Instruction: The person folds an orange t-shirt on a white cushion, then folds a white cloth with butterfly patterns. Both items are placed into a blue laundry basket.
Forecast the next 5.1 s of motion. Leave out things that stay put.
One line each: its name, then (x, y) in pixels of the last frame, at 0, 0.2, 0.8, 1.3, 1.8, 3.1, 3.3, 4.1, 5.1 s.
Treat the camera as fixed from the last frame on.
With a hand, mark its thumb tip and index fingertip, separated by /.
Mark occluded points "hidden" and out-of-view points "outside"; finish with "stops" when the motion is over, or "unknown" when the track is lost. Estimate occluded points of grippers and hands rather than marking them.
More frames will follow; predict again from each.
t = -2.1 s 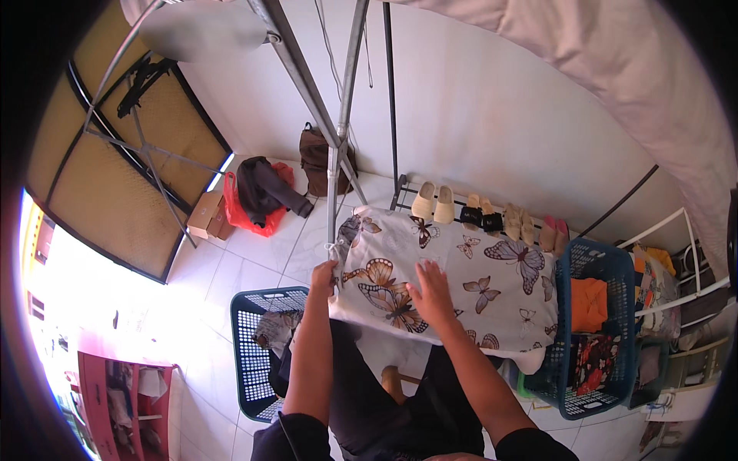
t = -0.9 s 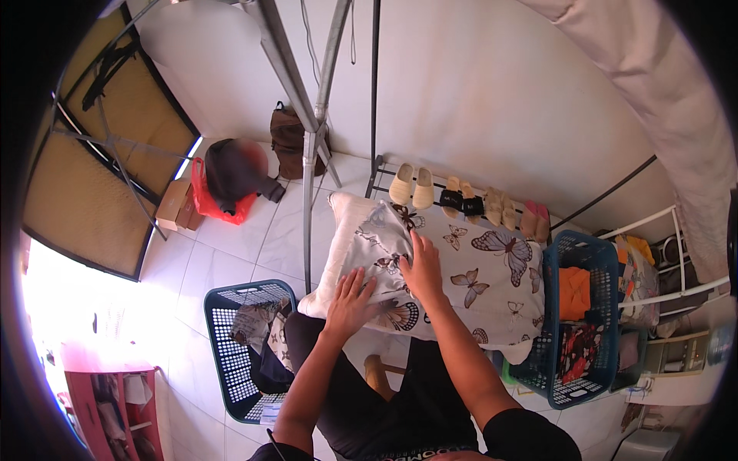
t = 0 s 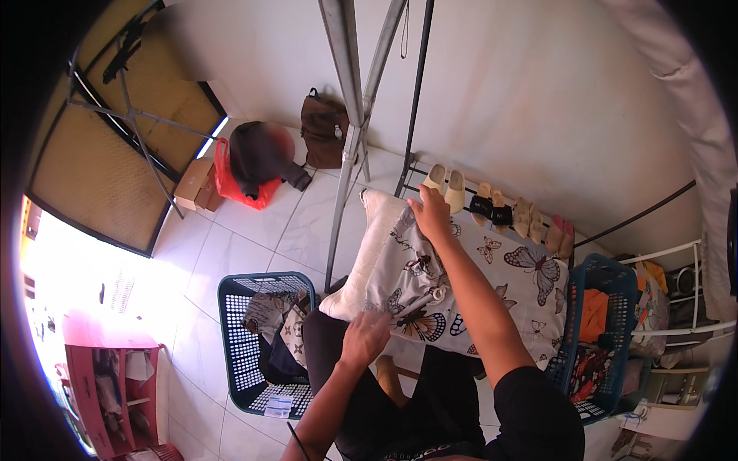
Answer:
white butterfly-print cloth: (473, 286) (470, 282) (502, 297) (502, 296) (500, 300) (510, 292) (506, 296) (507, 294) (469, 288)
left hand: (383, 327)/(383, 311) (368, 306)/(354, 291) (423, 302)/(422, 293) (501, 347)/(512, 332) (481, 353)/(493, 344) (470, 258)/(462, 256) (462, 261)/(452, 258) (446, 264)/(444, 261) (406, 234)/(399, 239)
right hand: (411, 203)/(417, 194) (405, 257)/(419, 231) (430, 225)/(442, 224) (511, 257)/(514, 251) (509, 258)/(514, 254) (491, 316)/(510, 299) (478, 330)/(497, 311) (484, 341)/(496, 320) (434, 326)/(450, 303)

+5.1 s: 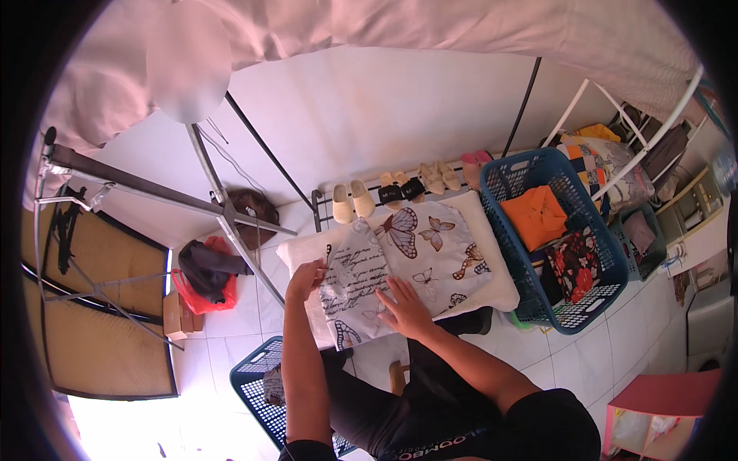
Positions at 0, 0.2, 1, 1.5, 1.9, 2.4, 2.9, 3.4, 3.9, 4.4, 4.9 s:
white butterfly-print cloth: (398, 267) (401, 266) (397, 271) (391, 272) (392, 273) (394, 269) (390, 271) (400, 266) (406, 268) (402, 271) (435, 255)
left hand: (324, 258)/(325, 264) (335, 253)/(329, 259) (343, 284)/(320, 268) (351, 300)/(329, 286) (351, 300)/(330, 285) (352, 303)/(329, 287) (367, 285)/(345, 264) (387, 286)/(363, 260) (355, 306)/(330, 294) (338, 313)/(331, 312) (439, 267)/(439, 248)
right hand: (382, 315)/(381, 289) (386, 316)/(385, 290) (371, 233)/(375, 220) (364, 223)/(373, 221) (357, 220)/(370, 217) (362, 217)/(375, 212) (364, 231)/(374, 224) (363, 254)/(361, 237) (362, 272)/(359, 247) (369, 313)/(367, 288) (425, 231)/(419, 224)

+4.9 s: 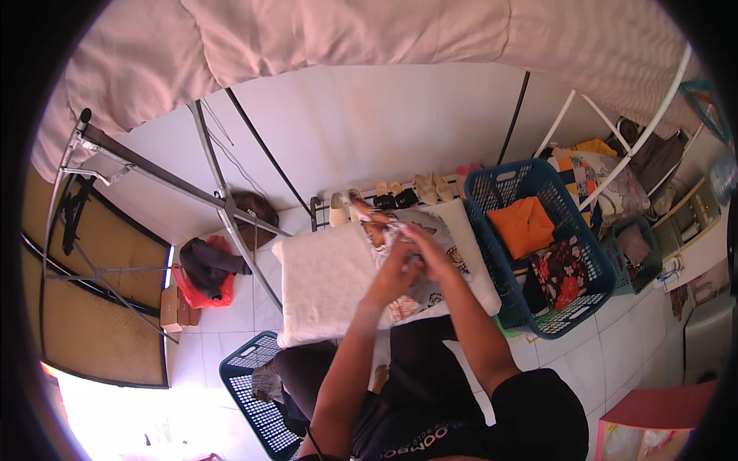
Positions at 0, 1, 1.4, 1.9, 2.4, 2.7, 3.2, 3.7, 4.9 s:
left hand: (416, 267)/(416, 248) (436, 301)/(424, 275) (375, 228)/(367, 211) (376, 214)/(377, 211) (381, 214)/(380, 201) (409, 242)/(406, 223) (421, 264)/(412, 240) (422, 292)/(411, 269) (421, 295)/(411, 270)
right hand: (403, 232)/(401, 228) (416, 235)/(419, 216) (439, 223)/(447, 213) (455, 224)/(458, 224) (453, 225)/(457, 223) (422, 237)/(424, 220) (420, 240)/(421, 224) (402, 242)/(404, 222) (427, 265)/(426, 244)

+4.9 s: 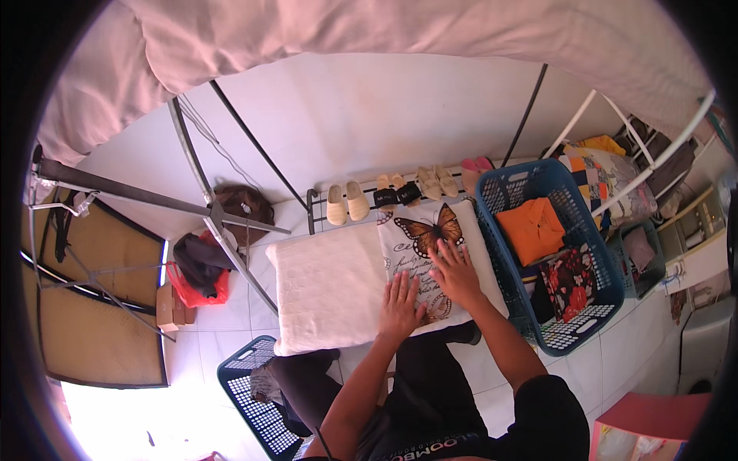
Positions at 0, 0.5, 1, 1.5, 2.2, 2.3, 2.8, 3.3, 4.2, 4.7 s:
white butterfly-print cloth: (424, 265) (432, 261) (427, 263) (430, 272) (403, 260) (396, 253) (385, 254) (385, 245) (395, 278) (395, 278)
left hand: (425, 304)/(416, 278) (397, 266)/(383, 252) (385, 268)/(381, 262) (396, 284)/(394, 268) (348, 260)/(358, 255) (340, 253)/(348, 249) (346, 253)/(316, 239) (333, 235)/(323, 233) (353, 311)/(330, 291) (365, 286)/(353, 267)
right hand: (432, 272)/(433, 249) (453, 250)/(467, 240) (447, 257)/(448, 245) (461, 261)/(457, 253) (425, 218)/(418, 222) (411, 208)/(406, 213) (401, 194)/(394, 210) (414, 232)/(430, 210) (399, 281)/(398, 260) (420, 263)/(422, 242)

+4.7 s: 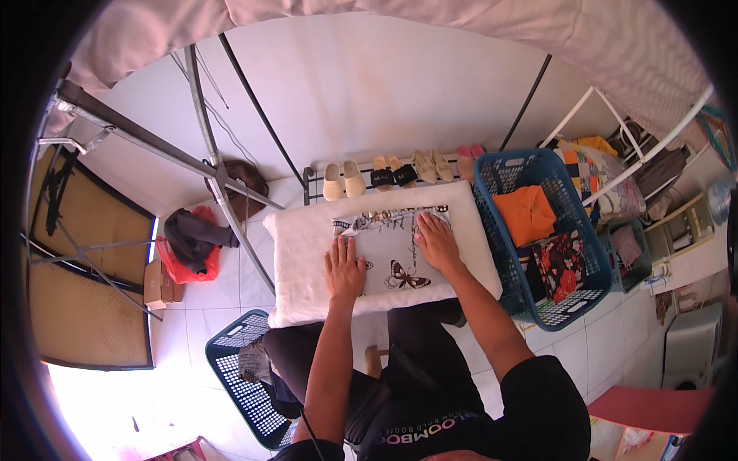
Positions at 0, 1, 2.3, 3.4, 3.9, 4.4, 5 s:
white butterfly-print cloth: (392, 250) (392, 250) (423, 232) (421, 245) (419, 246) (426, 243) (425, 241)
left hand: (360, 258)/(349, 238) (371, 250)/(359, 225) (447, 262)/(444, 242) (442, 294)/(445, 277) (420, 269)/(413, 244) (423, 278)/(415, 251) (417, 282)/(412, 256)
right hand: (415, 236)/(418, 216) (386, 263)/(387, 240) (451, 211)/(424, 220) (400, 235)/(409, 210) (416, 232)/(420, 216) (431, 231)/(442, 212) (431, 248)/(444, 245)

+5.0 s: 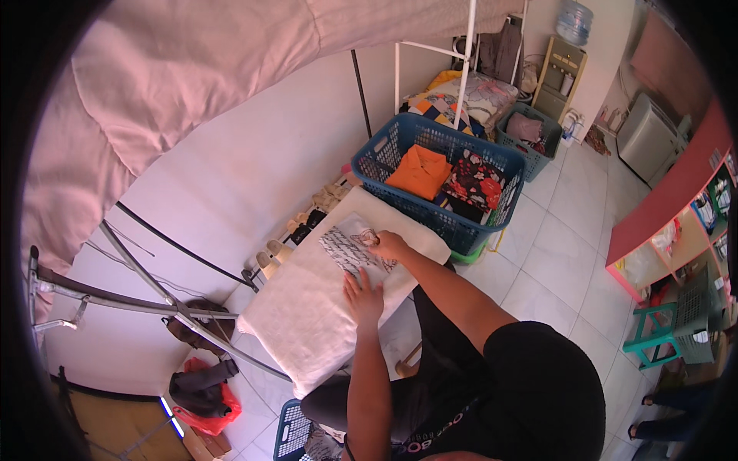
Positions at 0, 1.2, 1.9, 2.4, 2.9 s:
white butterfly-print cloth: (360, 250) (448, 170) (471, 187) (464, 190) (470, 181)
left hand: (379, 284)/(359, 268) (434, 162)/(425, 150) (459, 185)/(450, 169) (471, 194)/(469, 178) (382, 232)/(374, 221)
right hand: (369, 252)/(377, 244) (462, 173)/(455, 171) (473, 196)/(478, 171) (474, 205)/(477, 176) (460, 173)/(461, 151)

